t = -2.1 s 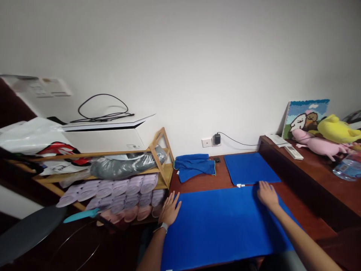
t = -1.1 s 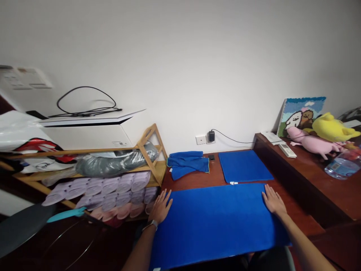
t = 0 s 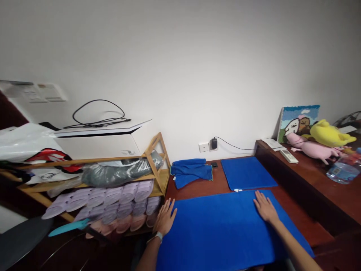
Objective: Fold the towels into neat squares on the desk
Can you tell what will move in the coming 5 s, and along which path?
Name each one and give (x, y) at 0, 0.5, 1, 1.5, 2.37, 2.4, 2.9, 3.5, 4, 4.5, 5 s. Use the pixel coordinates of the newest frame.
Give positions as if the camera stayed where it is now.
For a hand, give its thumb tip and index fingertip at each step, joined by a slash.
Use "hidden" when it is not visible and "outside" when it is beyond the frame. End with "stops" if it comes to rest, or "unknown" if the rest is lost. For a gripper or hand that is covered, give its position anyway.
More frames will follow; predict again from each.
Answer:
left hand: (175, 209)/(174, 199) (174, 209)/(173, 199) (177, 215)/(176, 204) (181, 242)/(180, 225) (176, 217)/(176, 208) (177, 215)/(177, 206) (179, 210)/(178, 200) (179, 210)/(179, 200) (179, 209)/(179, 200) (179, 209)/(178, 199) (175, 210)/(173, 200)
right hand: (253, 201)/(254, 193) (264, 198)/(265, 190) (249, 204)/(248, 193) (216, 233)/(215, 217) (234, 206)/(232, 195) (229, 205)/(228, 194) (260, 198)/(261, 191) (250, 195)/(249, 187) (248, 201)/(247, 192) (269, 200)/(268, 191) (217, 199)/(216, 190)

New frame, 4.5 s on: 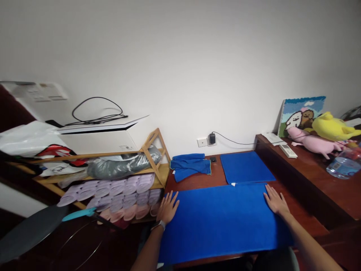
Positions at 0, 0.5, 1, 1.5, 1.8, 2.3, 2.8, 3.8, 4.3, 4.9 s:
blue microfiber towel: (223, 221) (224, 219) (223, 220) (220, 220) (220, 221) (222, 220) (218, 221) (221, 215) (215, 210) (222, 220)
right hand: (265, 194)/(266, 186) (213, 192)/(213, 184) (224, 197)/(224, 188) (266, 194)/(267, 186) (260, 191)/(260, 185) (201, 199)/(201, 189) (265, 196)/(267, 188) (266, 183)/(266, 184) (265, 182)/(265, 183) (263, 180)/(262, 181)

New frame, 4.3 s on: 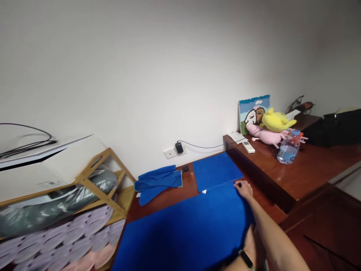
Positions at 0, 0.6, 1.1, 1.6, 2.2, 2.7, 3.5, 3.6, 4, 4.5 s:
blue microfiber towel: (189, 229) (192, 240) (162, 263) (152, 270) (144, 270) (91, 259) (172, 258) (174, 245) (183, 243) (181, 249)
right hand: (235, 183)/(236, 183) (231, 182)/(231, 183) (150, 206)/(149, 205) (128, 234)/(127, 233) (129, 216)/(129, 215) (157, 197)/(171, 184) (190, 188)/(193, 185) (189, 187)/(191, 185) (199, 232)/(199, 218) (196, 226)/(197, 211)

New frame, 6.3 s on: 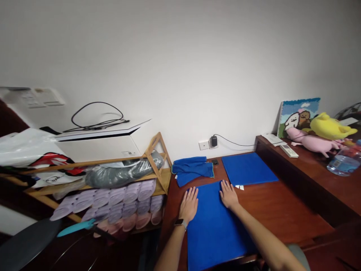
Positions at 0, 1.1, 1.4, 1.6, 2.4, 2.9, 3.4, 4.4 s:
left hand: (197, 198)/(199, 188) (211, 217)/(210, 205) (211, 219)/(210, 206) (210, 219)/(209, 206) (215, 198)/(212, 189) (195, 200)/(192, 191) stops
right hand: (221, 192)/(222, 183) (232, 204)/(232, 194) (228, 197)/(228, 188) stops

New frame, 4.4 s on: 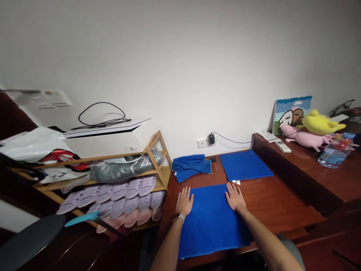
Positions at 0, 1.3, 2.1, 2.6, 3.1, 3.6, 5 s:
left hand: (192, 194)/(190, 187) (218, 192)/(218, 183) (189, 197)/(186, 189) (189, 195)/(187, 186) (220, 199)/(219, 190) (224, 190)/(221, 183) (232, 207)/(230, 195)
right hand: (227, 191)/(227, 183) (226, 191)/(226, 183) (227, 192)/(227, 184) (228, 203)/(229, 192) (225, 191)/(226, 182) (226, 191)/(226, 182) (229, 206)/(227, 194)

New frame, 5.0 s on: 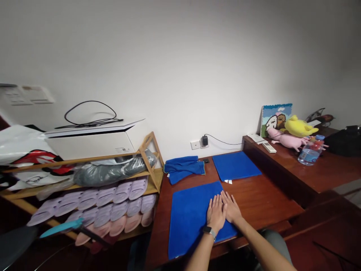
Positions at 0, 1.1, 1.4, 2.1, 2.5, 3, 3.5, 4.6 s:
left hand: (225, 205)/(223, 195) (190, 214)/(187, 205) (226, 217)/(224, 205) (182, 233)/(176, 219) (181, 233)/(175, 219) (184, 224)/(180, 211) (217, 191)/(215, 184) (204, 190)/(203, 182)
right hand: (222, 205)/(220, 194) (224, 217)/(225, 204) (226, 219)/(225, 206) (226, 217)/(227, 205) (226, 218)/(226, 206) (223, 203)/(222, 194) (217, 192)/(216, 185) (216, 191)/(217, 183)

